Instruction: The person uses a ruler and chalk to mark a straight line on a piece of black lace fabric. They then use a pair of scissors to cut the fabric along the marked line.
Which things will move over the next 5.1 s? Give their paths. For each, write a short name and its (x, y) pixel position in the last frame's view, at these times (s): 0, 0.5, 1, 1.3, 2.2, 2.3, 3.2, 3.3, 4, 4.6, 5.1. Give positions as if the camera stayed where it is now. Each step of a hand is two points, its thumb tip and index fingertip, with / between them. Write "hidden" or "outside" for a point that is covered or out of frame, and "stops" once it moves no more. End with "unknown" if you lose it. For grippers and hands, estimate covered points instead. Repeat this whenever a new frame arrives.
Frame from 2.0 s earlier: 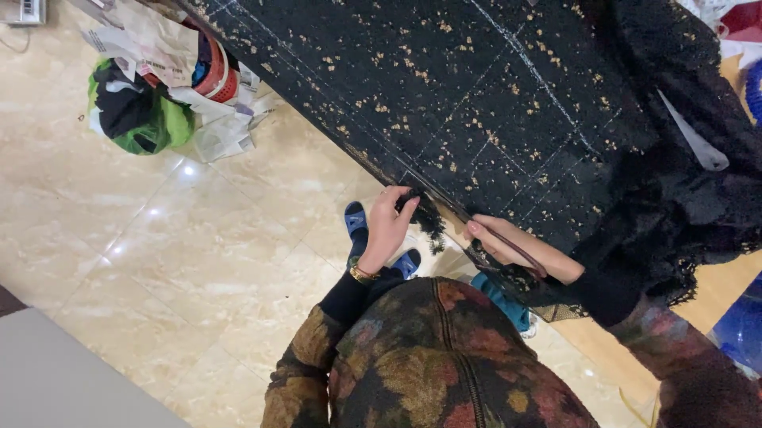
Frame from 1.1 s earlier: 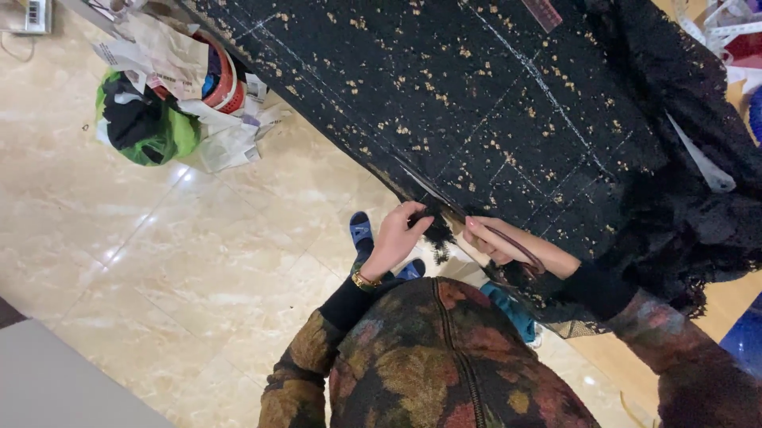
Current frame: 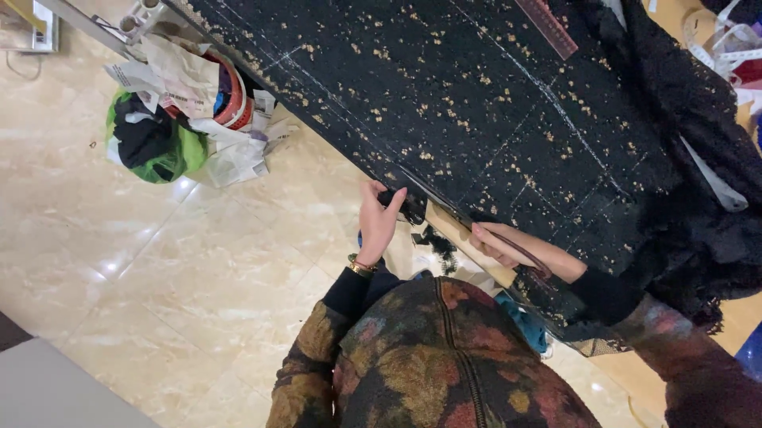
large tailor's scissors with brown handles: (472, 225) (448, 209) (457, 206) (444, 194) (418, 174) (407, 165) (378, 144) (375, 142) (375, 143) (362, 127) (371, 134)
narrow strip of black lace: (416, 214) (415, 213) (412, 212) (410, 209) (408, 209) (407, 208) (405, 206) (406, 206) (382, 188) (321, 130) (319, 126)
left hand: (402, 191)/(384, 191) (402, 190)/(382, 191) (402, 188)/(383, 190) (394, 188)/(383, 190) (393, 187)/(384, 191) (394, 188)/(384, 192) (394, 188)/(381, 192) (394, 189)/(382, 193) (368, 184)/(366, 179) (324, 122)/(306, 107) (322, 118)/(311, 110)
right hand: (468, 224)/(476, 249) (447, 210)/(444, 227) (470, 209)/(454, 213) (446, 193)/(440, 200) (417, 178)/(414, 194) (404, 168)/(403, 176) (373, 141)/(378, 160) (373, 139)/(387, 172) (368, 139)/(377, 159) (360, 119)/(364, 152) (372, 130)/(379, 159)

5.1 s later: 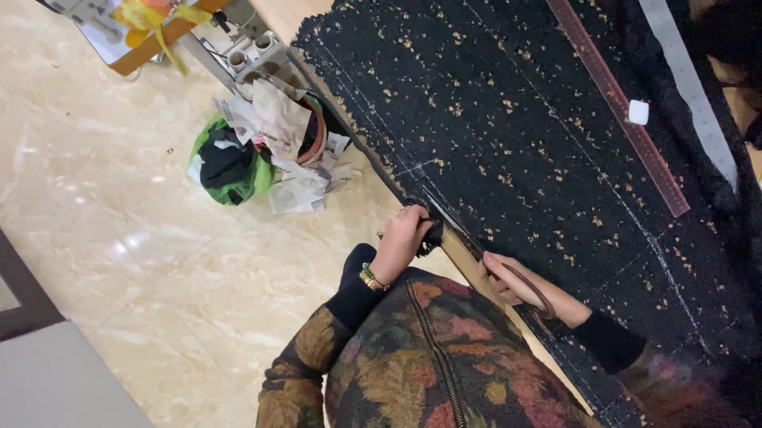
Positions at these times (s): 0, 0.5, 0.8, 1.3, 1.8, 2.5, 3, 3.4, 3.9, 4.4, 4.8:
large tailor's scissors with brown handles: (481, 253) (485, 251) (467, 238) (459, 228) (443, 201) (431, 187) (420, 176) (402, 153) (397, 146) (380, 123) (373, 115)
narrow strip of black lace: (430, 232) (421, 237) (420, 237) (418, 236) (417, 230) (415, 224) (413, 220) (410, 215) (408, 213) (405, 205) (404, 204)
left hand: (433, 225)/(426, 216) (422, 218)/(419, 215) (419, 222)/(417, 218) (418, 225)/(417, 222) (419, 226)/(417, 223) (418, 228)/(415, 224) (417, 229)/(413, 226) stops
right hand: (485, 253)/(482, 277) (486, 238)/(484, 281) (463, 219)/(465, 258) (456, 225)/(450, 243) (441, 197)/(435, 209) (428, 181)/(423, 205) (417, 174)/(421, 199) (394, 142)/(400, 173) (390, 142)/(398, 169) (373, 115)/(383, 151) (370, 108)/(381, 144)

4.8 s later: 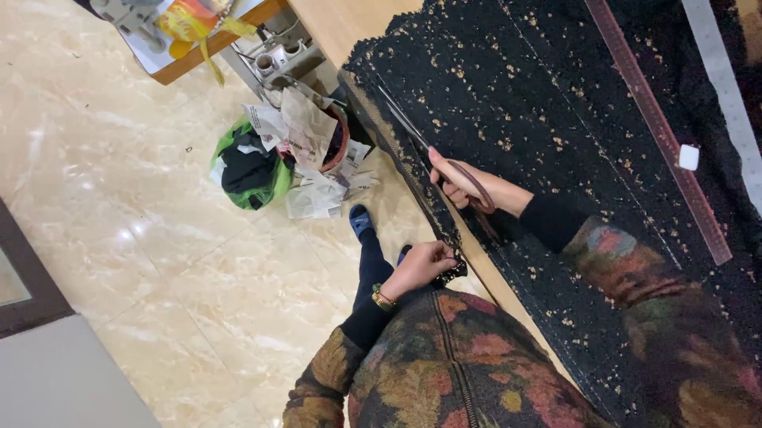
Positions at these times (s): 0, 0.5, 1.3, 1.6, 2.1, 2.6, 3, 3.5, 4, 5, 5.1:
large tailor's scissors with brown handles: (431, 152) (420, 137) (407, 119) (405, 117) (403, 114) (421, 131) (518, 196) (453, 201) (428, 235) (484, 412) outside
narrow strip of black lace: (446, 235) (448, 233) (447, 230) (446, 229) (446, 226) (434, 229) (303, 154) (299, 115) (313, 136) stops
left hand: (456, 265)/(452, 261) (457, 263)/(452, 261) (459, 264)/(454, 261) (459, 264)/(454, 261) (456, 260)/(451, 257) (442, 250)/(438, 245) (276, 140)/(276, 140) (273, 58)/(271, 67) (288, 78)/(276, 64) (503, 296)/(513, 290) (524, 335)/(534, 328)
right hand: (430, 147)/(435, 180) (413, 133)/(424, 166) (401, 110)/(408, 149) (399, 108)/(408, 149) (394, 105)/(409, 144) (425, 113)/(423, 155) (530, 194)/(502, 221) (462, 197)/(435, 212) (431, 244)/(411, 246) outside/(473, 393) outside/(490, 426)

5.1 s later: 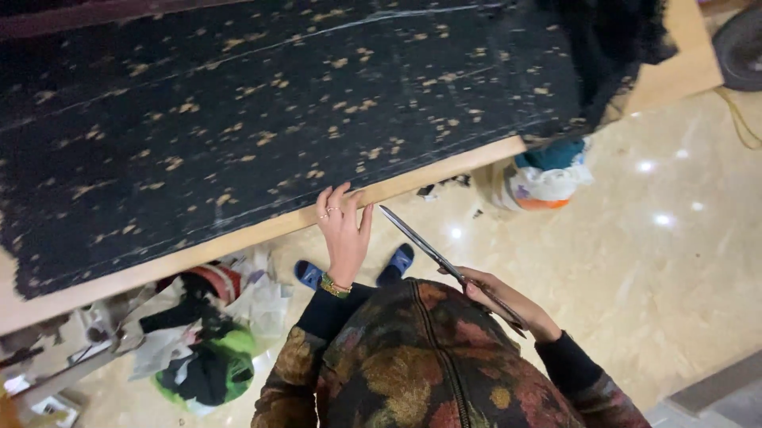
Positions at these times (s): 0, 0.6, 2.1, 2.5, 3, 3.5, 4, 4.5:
large tailor's scissors with brown handles: (455, 272) (531, 221) (595, 22) outside outside outside outside outside
left hand: (370, 204)/(363, 194) (444, 163)/(440, 151) (482, 39)/(478, 32) (479, 32)/(479, 28) (487, 27)/(485, 23) (486, 29)/(488, 27) (486, 35)/(487, 33) (485, 35)/(486, 32)
right hand: (461, 277)/(437, 268) (549, 225)/(514, 244) (607, 11)/(592, 51) outside/(602, 10) outside outside outside outside

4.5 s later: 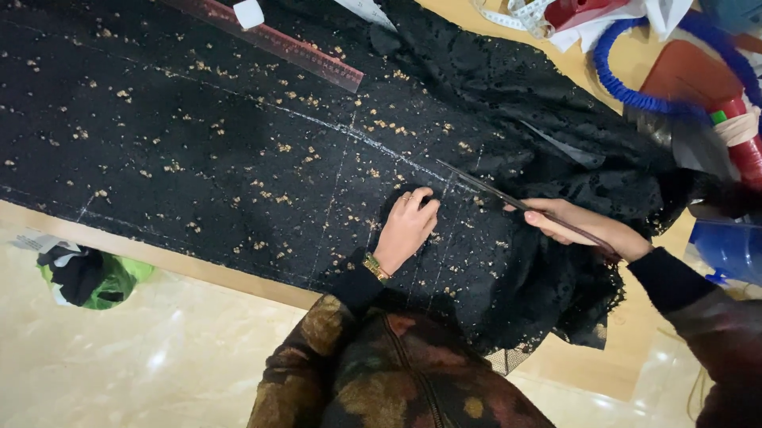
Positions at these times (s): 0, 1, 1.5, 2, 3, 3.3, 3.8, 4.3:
large tailor's scissors with brown handles: (522, 206) (514, 198) (508, 195) (498, 187) (513, 192) (489, 182) (468, 170) (467, 165)
left hand: (432, 211)/(433, 210) (436, 210)/(436, 207) (434, 206)/(437, 206) (435, 207)/(436, 206) (410, 211)/(407, 206) (411, 215)/(409, 210) stops
right hand: (525, 215)/(503, 211) (531, 196)/(497, 210) (511, 188)/(508, 213) (502, 193)/(490, 196) (533, 198)/(497, 201) (493, 175)/(497, 209) (471, 160)/(473, 185) (470, 166)/(464, 179)

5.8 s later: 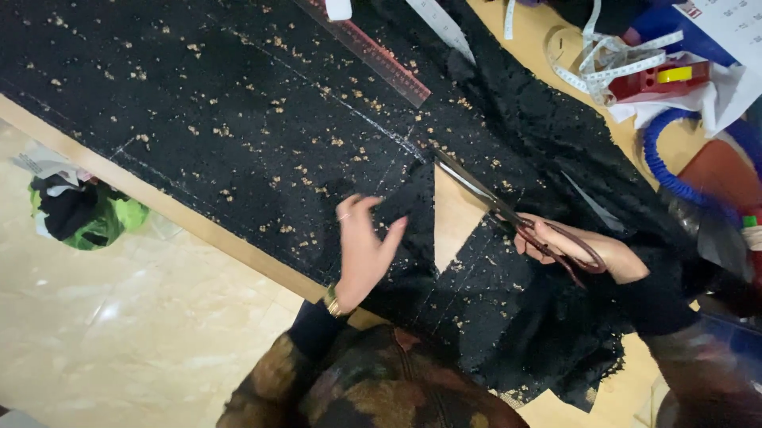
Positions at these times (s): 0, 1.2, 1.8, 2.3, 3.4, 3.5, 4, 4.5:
large tailor's scissors with brown handles: (510, 216) (478, 189) (471, 184) (471, 184) (442, 162) (442, 162) (439, 156) (424, 145)
black lace fabric with gold flecks: (319, 150) (315, 149) (314, 153) (310, 155) (309, 154) (308, 154) stops
left hand: (402, 219)/(379, 199) (415, 196)/(409, 178) (412, 198)/(406, 181) (404, 201)/(400, 184) (398, 205)/(393, 189) stops
right hand: (535, 229)/(514, 254) (487, 185)/(468, 203) (473, 177)/(469, 195) (470, 181)/(465, 203) (450, 139)/(428, 178) (445, 141)/(451, 190) (440, 155)/(444, 175) (418, 137)/(423, 161)

